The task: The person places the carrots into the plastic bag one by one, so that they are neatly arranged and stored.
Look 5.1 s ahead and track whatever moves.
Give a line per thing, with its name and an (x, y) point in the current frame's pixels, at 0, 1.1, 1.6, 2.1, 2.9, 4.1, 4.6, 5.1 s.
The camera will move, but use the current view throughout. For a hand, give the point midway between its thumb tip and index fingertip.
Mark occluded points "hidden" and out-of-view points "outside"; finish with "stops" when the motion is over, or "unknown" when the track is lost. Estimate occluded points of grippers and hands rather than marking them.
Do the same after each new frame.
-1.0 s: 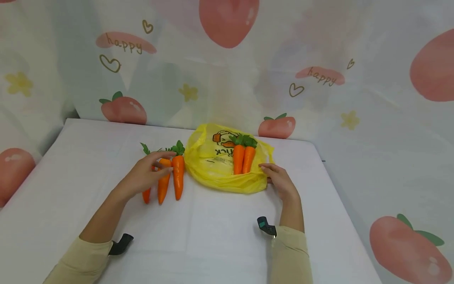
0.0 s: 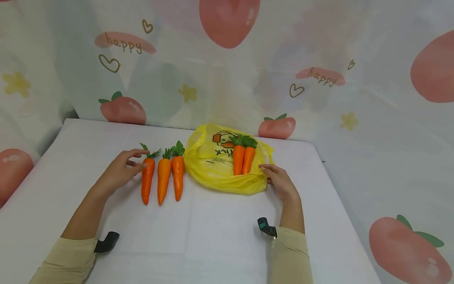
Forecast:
orange toy carrot: (147, 178) (147, 178) (147, 178) (149, 175) (151, 173) (160, 168) (182, 168) (198, 166)
left hand: (157, 159) (162, 169) (162, 171) (162, 170) (161, 169) (168, 162) (183, 159) (196, 156)

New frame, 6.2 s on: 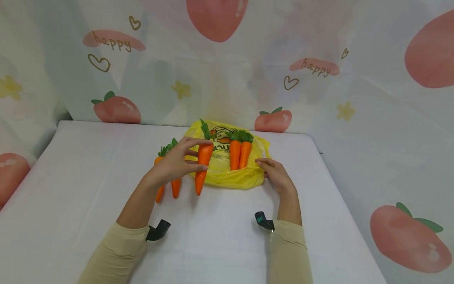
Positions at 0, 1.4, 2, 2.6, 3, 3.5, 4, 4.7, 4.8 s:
orange toy carrot: (203, 165) (217, 162) (220, 158) (221, 155) stops
left hand: (218, 156) (232, 153) (234, 150) stops

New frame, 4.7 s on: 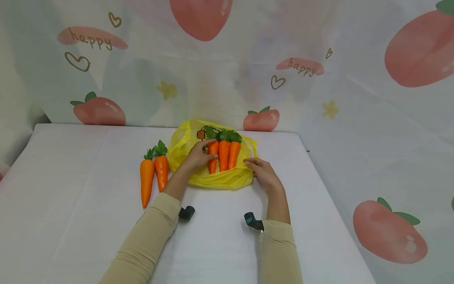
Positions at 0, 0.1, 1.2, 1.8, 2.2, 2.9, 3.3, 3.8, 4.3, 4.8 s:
left hand: (225, 148) (225, 148) (222, 148) (223, 149) (222, 149) (220, 147) (218, 150) (216, 155) (212, 159) (206, 162)

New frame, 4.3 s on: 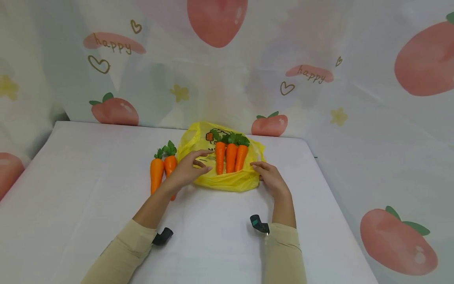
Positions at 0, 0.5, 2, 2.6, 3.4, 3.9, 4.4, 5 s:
left hand: (221, 160) (215, 163) (169, 166) (166, 167) (169, 172) (168, 173) (165, 170) (171, 163)

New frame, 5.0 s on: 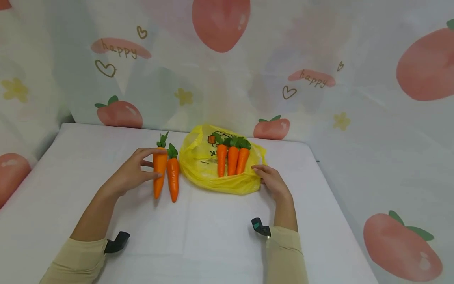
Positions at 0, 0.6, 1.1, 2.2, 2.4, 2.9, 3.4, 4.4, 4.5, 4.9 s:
light orange toy carrot: (160, 170) (171, 166) (189, 164) (214, 166) (217, 166) (217, 165) (215, 160) stops
left hand: (173, 164) (185, 161) (202, 158) (228, 160) (231, 160) (229, 160) (227, 154) stops

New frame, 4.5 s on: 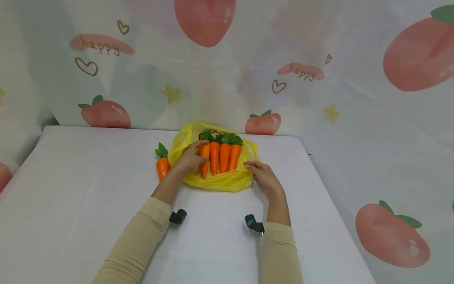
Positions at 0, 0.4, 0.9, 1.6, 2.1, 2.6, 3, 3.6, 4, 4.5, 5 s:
orange toy carrot: (163, 169) (163, 169) (163, 169) (163, 169) (163, 169) (163, 169) (163, 169) (163, 169) (154, 182) (145, 181) (141, 179)
left hand: (216, 150) (216, 151) (215, 150) (215, 151) (214, 151) (215, 154) (209, 161) (193, 171) (177, 172) (161, 169) (150, 169)

